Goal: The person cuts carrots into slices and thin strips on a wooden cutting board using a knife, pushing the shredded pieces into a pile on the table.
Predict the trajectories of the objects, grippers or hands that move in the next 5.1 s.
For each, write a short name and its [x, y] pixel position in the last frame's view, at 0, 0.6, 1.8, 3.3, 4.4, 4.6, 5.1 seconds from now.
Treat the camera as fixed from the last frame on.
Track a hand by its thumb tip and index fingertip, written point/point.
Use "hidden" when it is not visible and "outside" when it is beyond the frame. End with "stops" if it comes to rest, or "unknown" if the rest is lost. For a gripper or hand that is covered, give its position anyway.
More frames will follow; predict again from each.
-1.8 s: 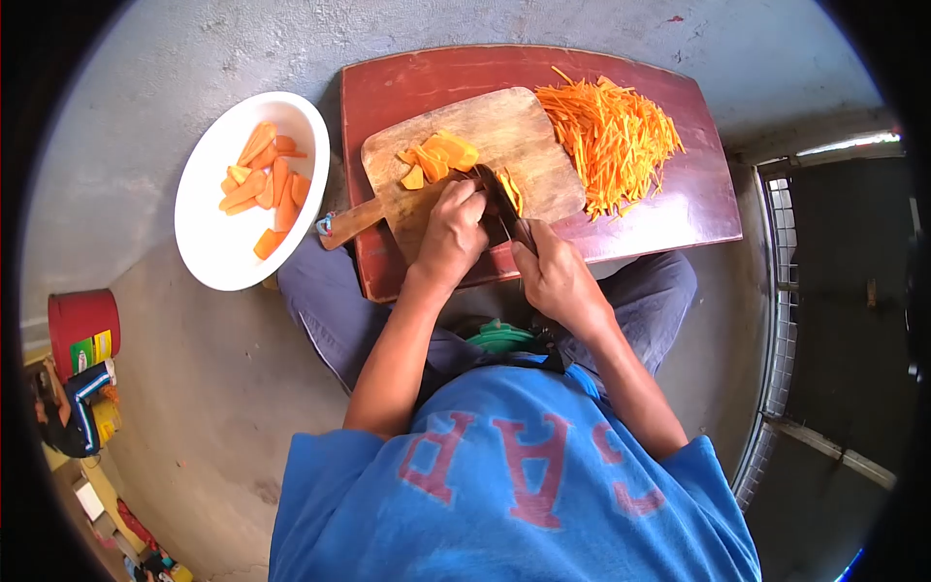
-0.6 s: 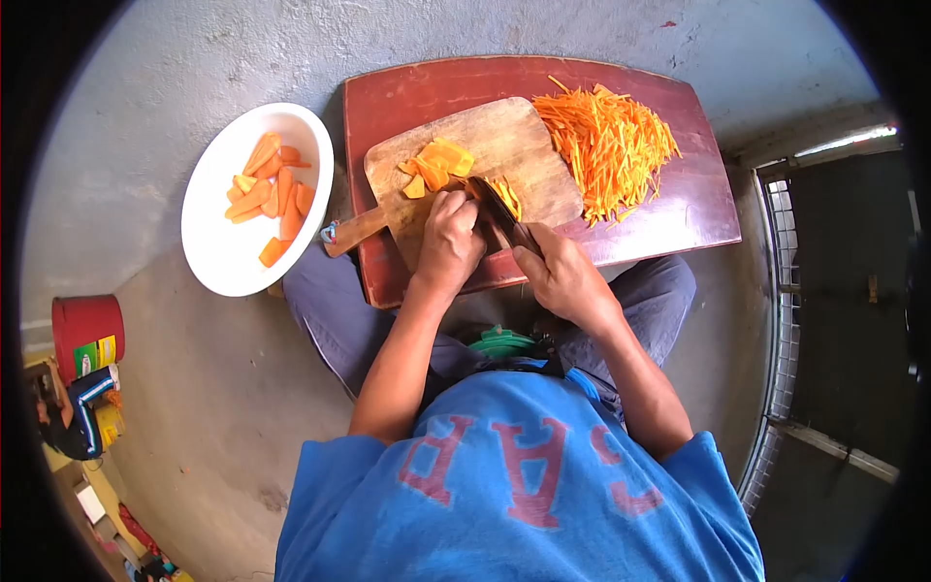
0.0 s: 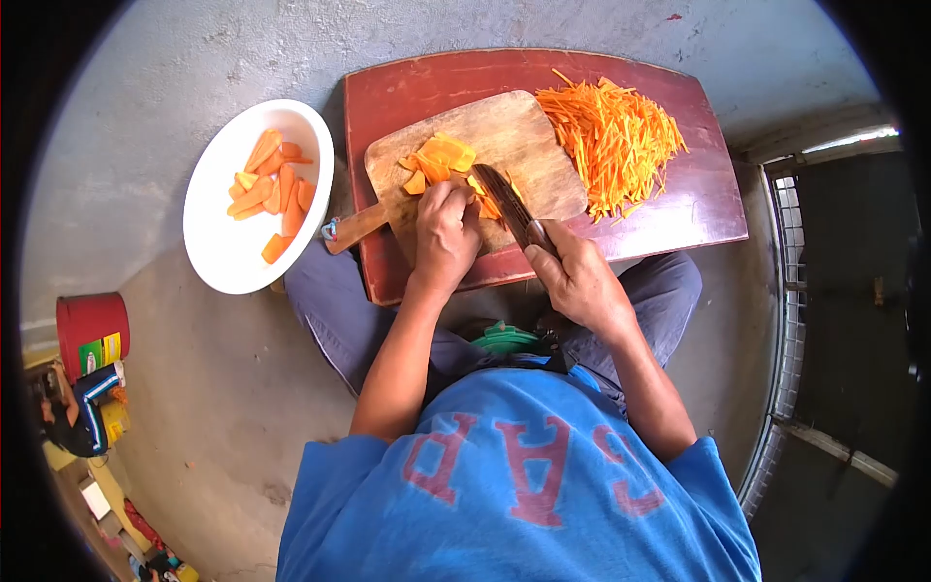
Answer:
dark cleaver knife: [511, 208] [513, 220] [505, 208] [544, 215] [587, 176] [563, 197] [541, 208]
stack of carrot slices: [452, 151] [452, 151] [452, 151] [452, 151] [463, 154] [493, 183] [496, 206]
left hand: [472, 203]/[472, 193] [477, 205]/[474, 190] [472, 206]/[472, 192] [443, 187]/[444, 179] [471, 167]/[461, 129] [496, 197]/[496, 159] [495, 228]/[487, 193]
right hand: [529, 252]/[536, 241] [532, 259]/[539, 253] [522, 241]/[531, 237] [568, 228]/[570, 242] [595, 197]/[596, 216] [578, 197]/[580, 218] [556, 243]/[560, 236]

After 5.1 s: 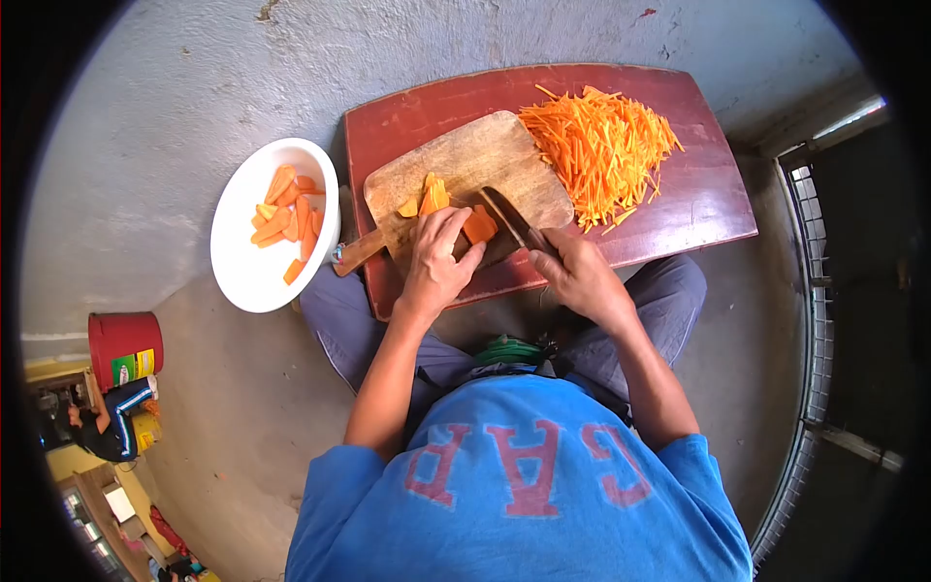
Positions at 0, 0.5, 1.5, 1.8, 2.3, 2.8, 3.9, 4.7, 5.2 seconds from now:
dark cleaver knife: [516, 223] [507, 229] [499, 228] [497, 227] [499, 231] [494, 229] [489, 224] [483, 228] [484, 233]
left hand: [479, 245]/[469, 213] [479, 241]/[477, 220] [480, 241]/[483, 216] [478, 239]/[480, 217] [479, 239]/[480, 217] [475, 241]/[473, 222] [476, 244]/[476, 224] [476, 242]/[475, 221] [475, 246]/[474, 231]
right hand: [531, 254]/[538, 248] [520, 266]/[526, 259] [509, 266]/[518, 254] [508, 261]/[519, 253] [510, 268]/[521, 259] [506, 265]/[516, 255] [503, 255]/[507, 246] [504, 258]/[500, 231] [503, 266]/[501, 239]

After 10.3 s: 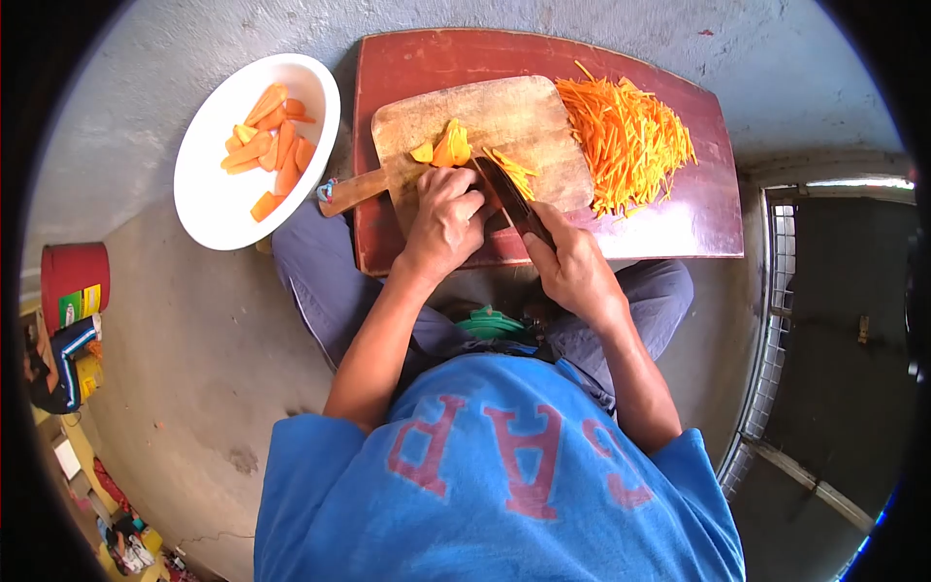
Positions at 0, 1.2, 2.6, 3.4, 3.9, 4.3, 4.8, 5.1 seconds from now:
dark cleaver knife: [512, 202] [510, 203] [523, 217] [517, 216] [527, 212] [514, 214] [507, 224] [579, 177]
stack of carrot slices: [484, 194] [484, 193] [485, 190] [482, 194] [487, 189] [482, 193] [470, 175] hidden
left hand: [484, 205]/[484, 199] [481, 205]/[484, 198] [479, 200]/[480, 196] [484, 205]/[485, 197] [479, 204]/[478, 200] [477, 203]/[480, 198] [463, 179]/[458, 174] [481, 194]/[474, 189]
right hand: [533, 236]/[531, 212] [525, 238]/[525, 215] [540, 244]/[539, 231] [532, 254]/[533, 235] [537, 251]/[537, 231] [531, 245]/[536, 233] [528, 262]/[532, 253] [596, 186]/[598, 196]

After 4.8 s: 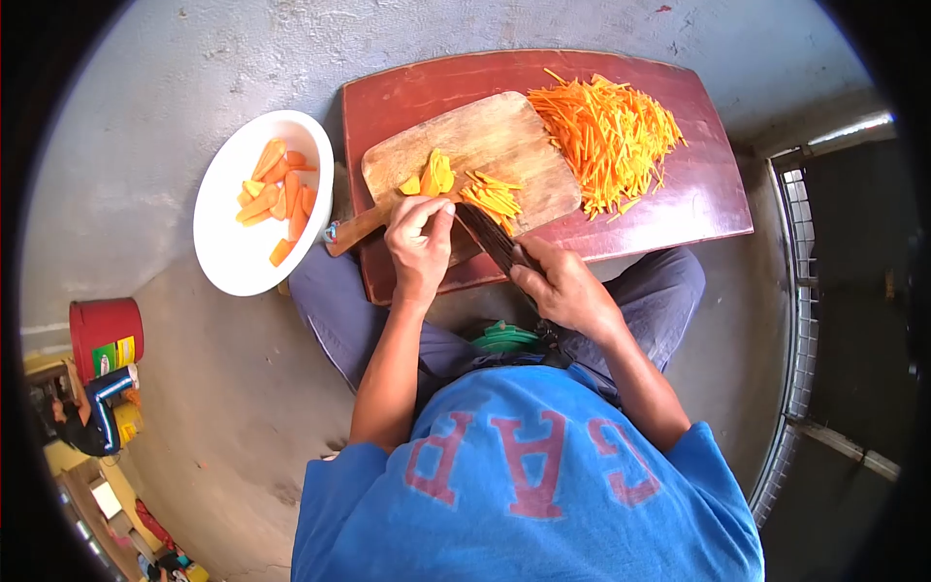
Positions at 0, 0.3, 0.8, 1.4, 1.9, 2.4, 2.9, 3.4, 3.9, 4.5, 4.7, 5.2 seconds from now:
dark cleaver knife: [493, 240] [558, 182] [612, 159] [636, 166] [597, 177] [540, 183] [504, 207] [508, 202] [502, 202] [486, 208] [488, 205] [489, 215]
bunch of small carrot slices: [433, 175] [433, 175] [433, 175] [433, 175] [433, 175] [436, 174] [450, 192] [453, 195] stops
left hand: [448, 205]/[443, 201] [468, 215]/[461, 212] [530, 190]/[525, 174] [602, 122]/[607, 119] [527, 105]/[526, 88] [429, 202]/[416, 161] [458, 208]/[447, 169] [451, 194]/[442, 172] [463, 214]/[451, 164] [459, 217]/[452, 190] [456, 213]/[456, 194] [454, 211]/[459, 198]
right hand: [517, 272]/[522, 264] [576, 188]/[581, 197] [631, 168]/[621, 174] [664, 178]/[653, 181] [607, 196]/[604, 203] [549, 196]/[552, 203] [514, 228]/[519, 223] [523, 223]/[524, 225] [514, 233]/[517, 207] [499, 234]/[500, 214] [501, 234]/[500, 214] [504, 253]/[506, 231]

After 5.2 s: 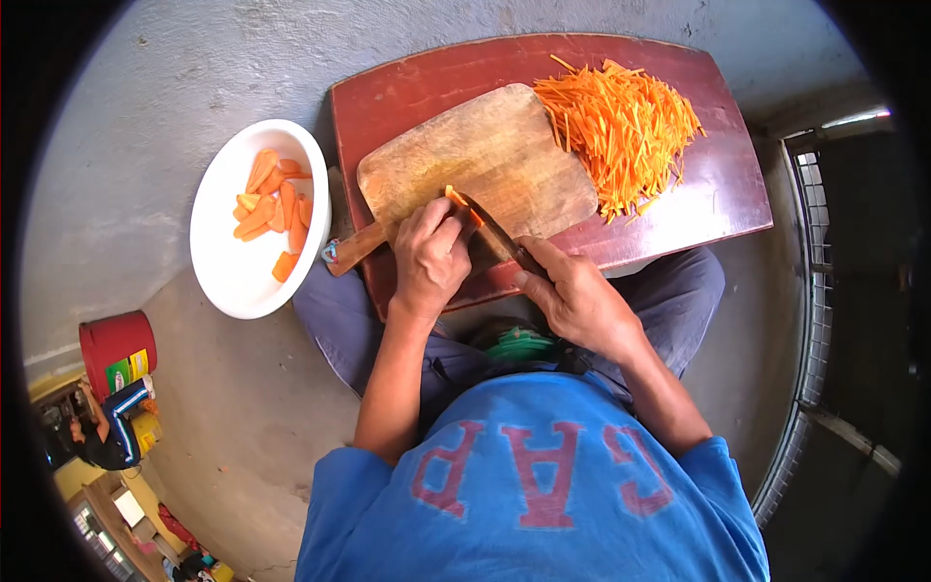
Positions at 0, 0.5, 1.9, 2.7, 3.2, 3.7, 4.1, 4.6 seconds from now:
dark cleaver knife: [499, 236] [487, 222] [474, 220] [467, 220] [476, 226] [474, 216] [470, 230] [471, 231]
bunch of small carrot slices: [464, 210] [444, 203] [424, 208] [416, 218] [406, 222] [408, 225] [405, 232] [404, 241]
right hand: [517, 278]/[519, 251] [504, 261]/[508, 236] [494, 258]/[494, 237] [481, 256]/[484, 235] [494, 267]/[493, 239] [492, 256]/[493, 233] [488, 266]/[489, 244] [493, 267]/[490, 238]

